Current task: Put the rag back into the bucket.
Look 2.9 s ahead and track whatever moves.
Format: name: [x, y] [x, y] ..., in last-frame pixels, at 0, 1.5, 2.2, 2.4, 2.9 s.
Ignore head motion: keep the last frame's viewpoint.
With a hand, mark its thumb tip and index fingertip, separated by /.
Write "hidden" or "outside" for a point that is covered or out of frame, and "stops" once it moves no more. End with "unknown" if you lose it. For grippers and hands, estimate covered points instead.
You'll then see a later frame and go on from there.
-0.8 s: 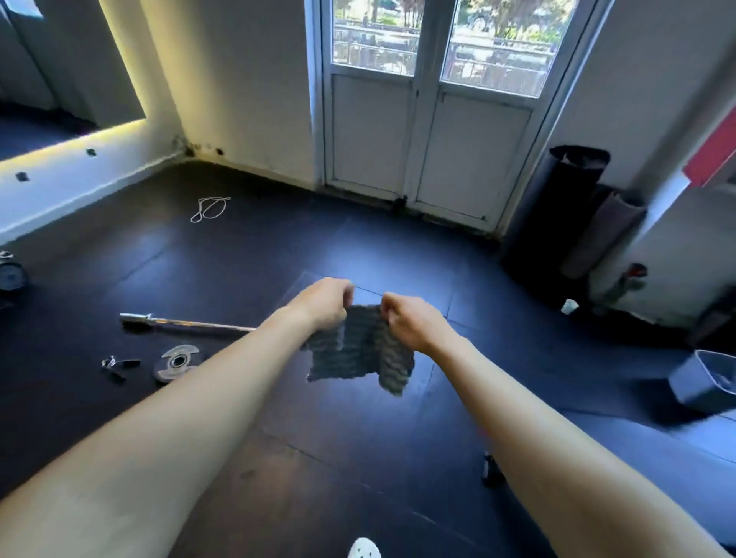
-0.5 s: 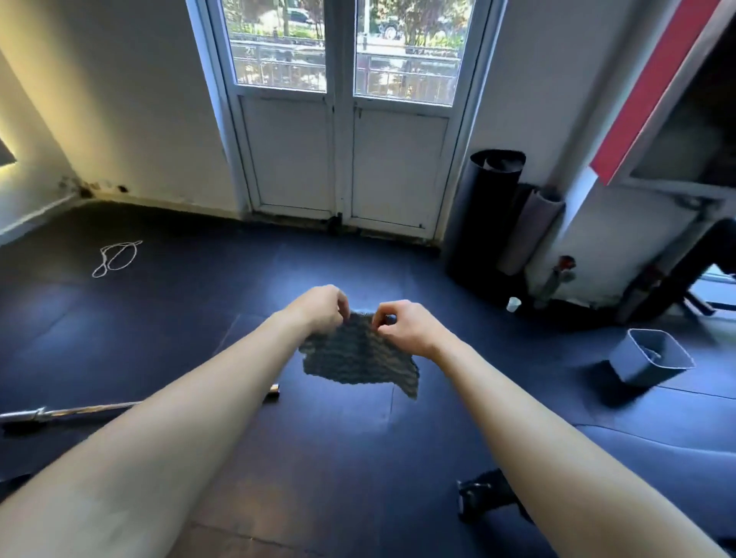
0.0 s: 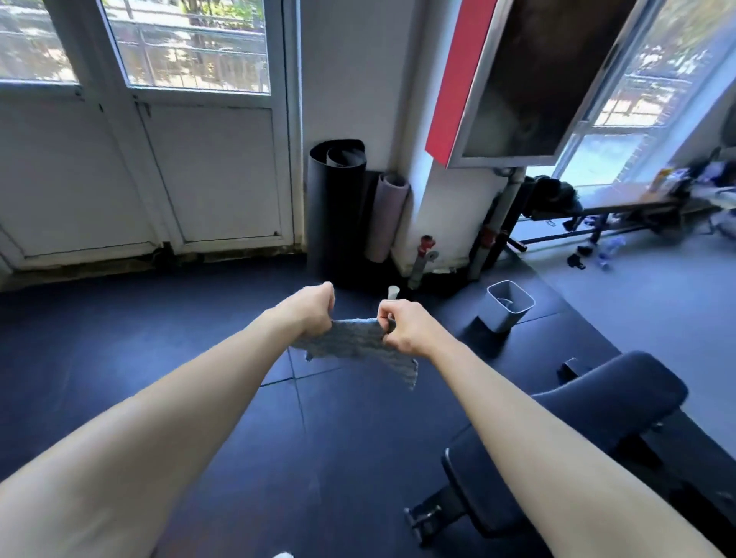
blue wavy-striped rag: [359, 342] [548, 223] [567, 241] [552, 251] [522, 286]
left hand: [324, 315]/[332, 308] [548, 203]/[534, 198] [567, 233]/[561, 234] [548, 245]/[551, 245] [515, 279]/[518, 282]
right hand: [398, 336]/[391, 329] [561, 228]/[552, 220] [577, 248]/[575, 242] [564, 259]/[559, 253] [526, 298]/[525, 290]

